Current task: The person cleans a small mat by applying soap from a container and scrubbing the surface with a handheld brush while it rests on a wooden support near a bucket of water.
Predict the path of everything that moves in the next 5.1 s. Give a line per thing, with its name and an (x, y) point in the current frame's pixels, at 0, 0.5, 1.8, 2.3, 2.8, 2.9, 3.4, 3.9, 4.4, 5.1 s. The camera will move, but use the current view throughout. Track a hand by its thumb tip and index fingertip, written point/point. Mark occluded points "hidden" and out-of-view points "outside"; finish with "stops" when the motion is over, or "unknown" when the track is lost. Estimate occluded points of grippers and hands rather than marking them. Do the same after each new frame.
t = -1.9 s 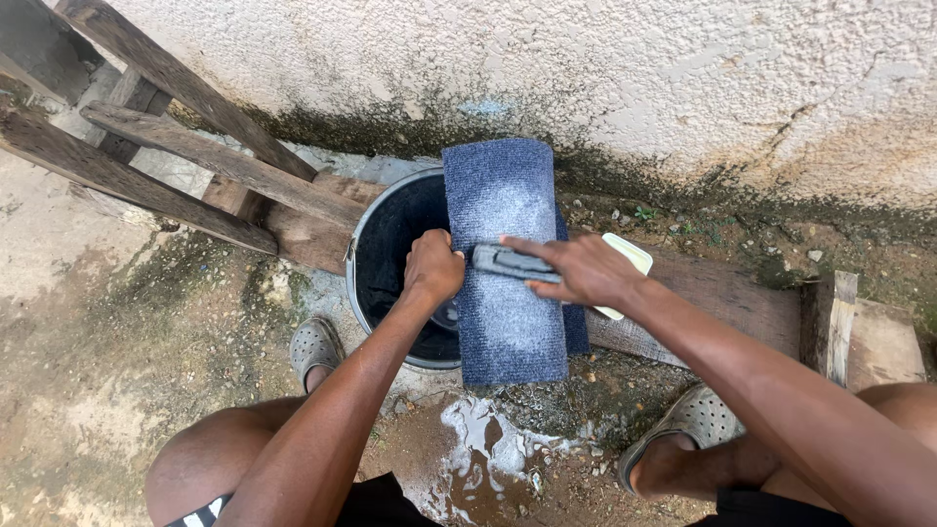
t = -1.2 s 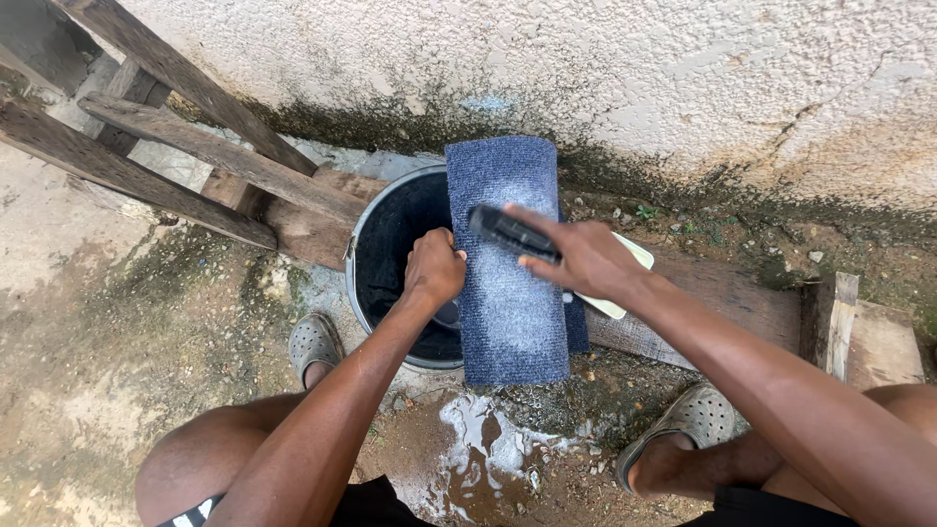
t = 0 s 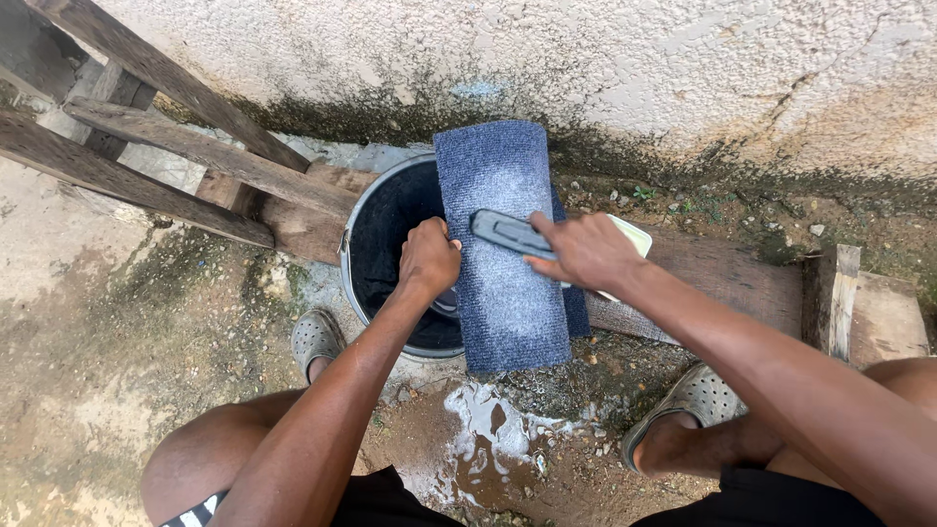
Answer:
dark scrub brush: (520, 237) (547, 187) (507, 213) (526, 204) (532, 186) (505, 221) (538, 192) (529, 195) (512, 224) (607, 200)
left hand: (457, 244)/(448, 244) (459, 240)/(451, 239) (460, 242)/(449, 237) (459, 242)/(448, 237) (458, 247)/(449, 240) (460, 242)/(446, 237) (457, 242)/(445, 236) (464, 240)/(450, 235) (461, 243)/(449, 237) (463, 240)/(441, 182)
right hand: (536, 258)/(549, 238) (547, 212)/(565, 197) (519, 245)/(541, 225) (529, 229)/(546, 210) (537, 213)/(564, 201) (519, 251)/(540, 232) (538, 220)/(553, 198) (533, 226)/(556, 209) (525, 251)/(540, 232) (597, 224)/(634, 218)

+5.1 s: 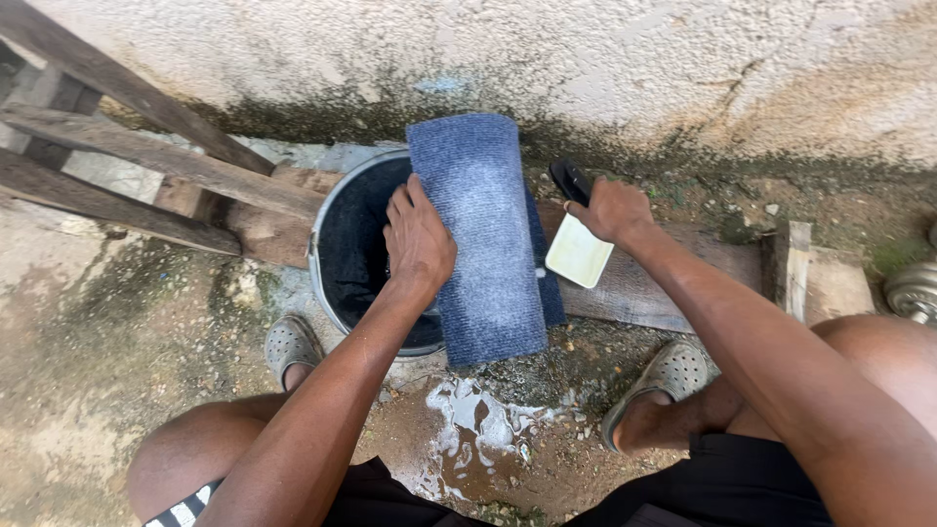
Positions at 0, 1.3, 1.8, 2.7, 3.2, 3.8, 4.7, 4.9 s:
dark scrub brush: (575, 186) (571, 251) (566, 181) (504, 167) (483, 210) (468, 185) (474, 203) (491, 193)
left hand: (438, 233)/(411, 176) (512, 236)/(521, 192) (444, 223)/(410, 206) (444, 225)/(431, 229) (444, 226)/(437, 225) (444, 227)/(437, 233) stops
right hand: (568, 210)/(603, 202) (559, 248)/(571, 256) (555, 187)/(570, 187) (521, 189)/(520, 166) (502, 231)/(492, 203) (483, 212)/(478, 182) (489, 229)/(490, 202) (514, 220)/(516, 202)

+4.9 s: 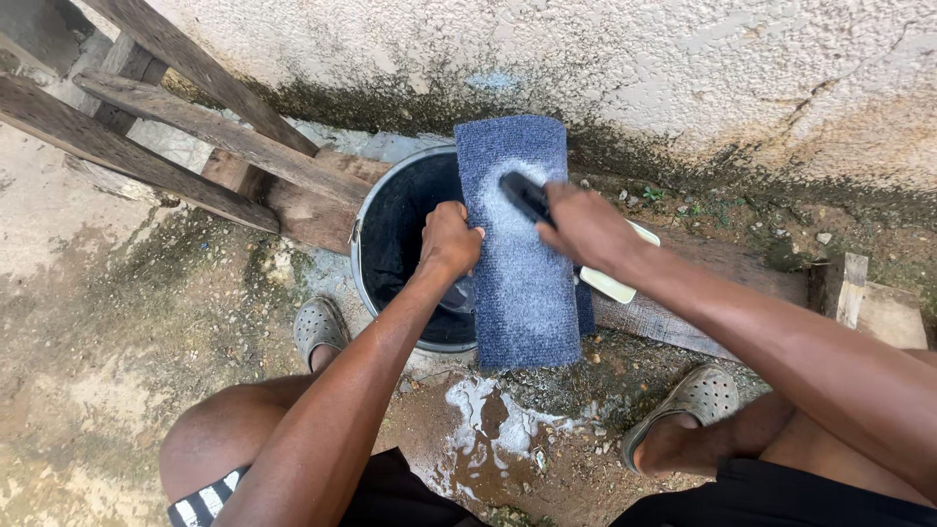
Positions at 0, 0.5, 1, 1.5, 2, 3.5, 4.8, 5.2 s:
dark scrub brush: (533, 201) (525, 232) (537, 206) (537, 192) (521, 211) (550, 156) (539, 190) (526, 218)
right hand: (554, 230)/(557, 213) (549, 256)/(539, 227) (563, 237)/(552, 208) (549, 218)/(546, 195) (538, 238)/(527, 207) (547, 179)/(566, 169) (548, 215)/(554, 188) (549, 234)/(549, 211)

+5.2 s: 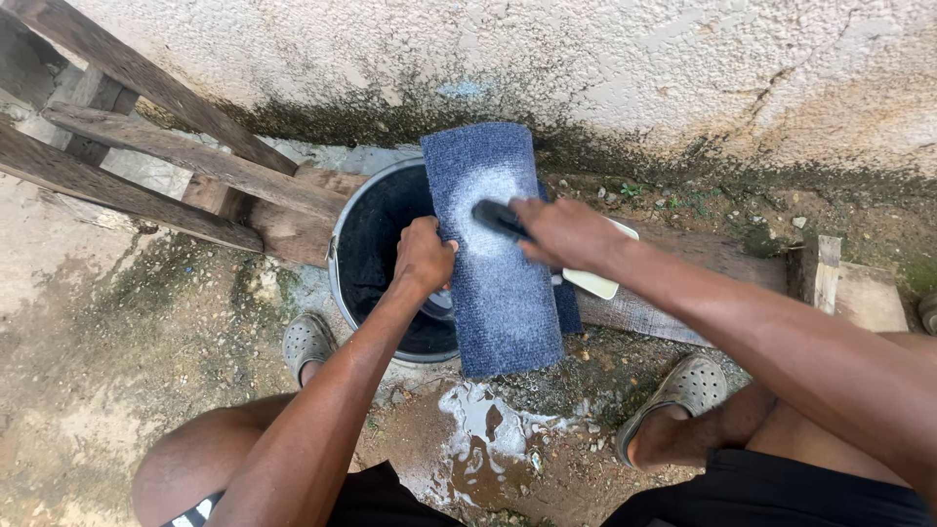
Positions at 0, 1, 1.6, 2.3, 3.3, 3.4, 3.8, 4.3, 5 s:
dark scrub brush: (508, 222) (497, 263) (502, 242) (512, 224) (525, 212) (528, 208) (527, 206) (503, 262) (505, 250)
right hand: (532, 236)/(531, 214) (520, 289)/(489, 253) (532, 255)/(513, 209) (534, 240)/(526, 212) (544, 245)/(512, 209) (547, 225)/(534, 192) (546, 228)/(541, 206) (523, 291)/(498, 238) (528, 270)/(499, 229)

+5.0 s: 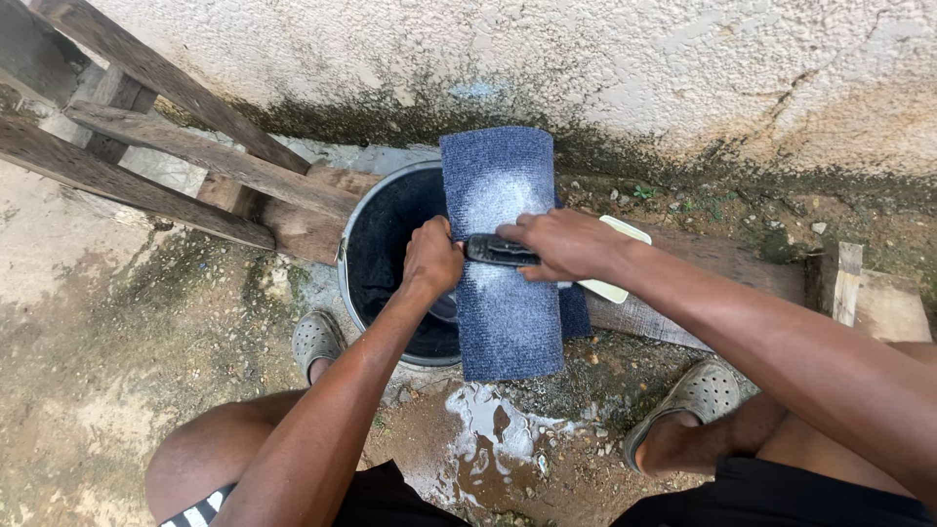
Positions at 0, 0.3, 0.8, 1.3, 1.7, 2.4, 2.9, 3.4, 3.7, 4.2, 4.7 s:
dark scrub brush: (508, 252) (507, 251) (502, 272) (538, 186) (538, 180) (515, 192) (516, 210) (516, 271) (519, 274) (535, 244) (549, 209)
right hand: (531, 271)/(502, 231) (532, 261)/(515, 222) (529, 294)/(493, 266) (546, 221)/(535, 182) (546, 209)/(542, 177) (525, 227)/(516, 194) (546, 224)/(535, 203) (537, 299)/(532, 266) (544, 280)/(543, 259) (539, 277)/(531, 258) (557, 234)/(568, 217)

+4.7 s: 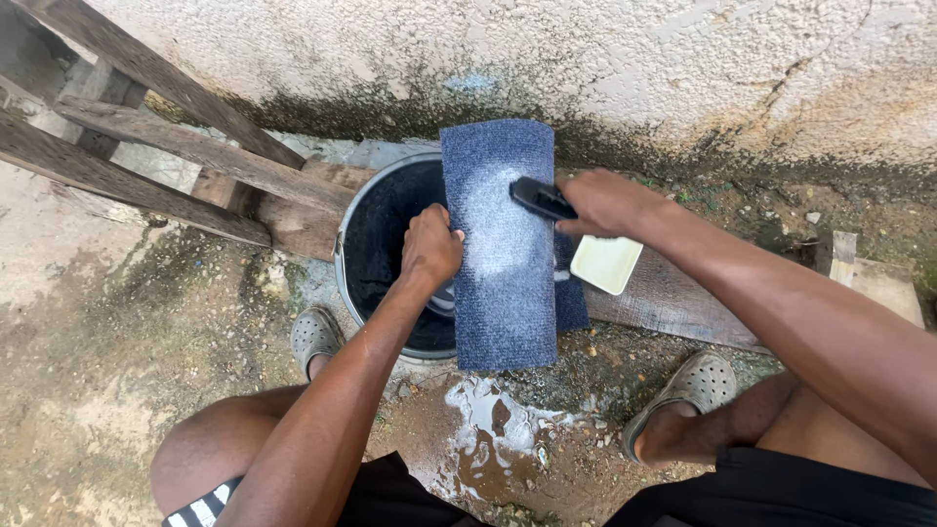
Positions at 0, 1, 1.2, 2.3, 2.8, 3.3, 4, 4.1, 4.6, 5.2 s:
dark scrub brush: (549, 201) (523, 248) (520, 229) (499, 274) (515, 251) (492, 270) (504, 225) (519, 219) (509, 223) (582, 173)
left hand: (458, 234)/(445, 227) (461, 237)/(447, 228) (459, 233)/(446, 226) (449, 239)/(440, 242) (459, 237)/(446, 237) (462, 236)/(450, 237) (457, 221)/(454, 235) (462, 221)/(461, 235) (454, 213)/(460, 228) (482, 219)/(445, 186)
right hand: (557, 226)/(568, 208) (543, 253)/(543, 233) (544, 248)/(545, 230) (521, 296)/(507, 257) (537, 268)/(535, 245) (523, 288)/(518, 263) (518, 266)/(515, 223) (530, 245)/(545, 215) (526, 246)/(533, 215) (579, 202)/(610, 180)

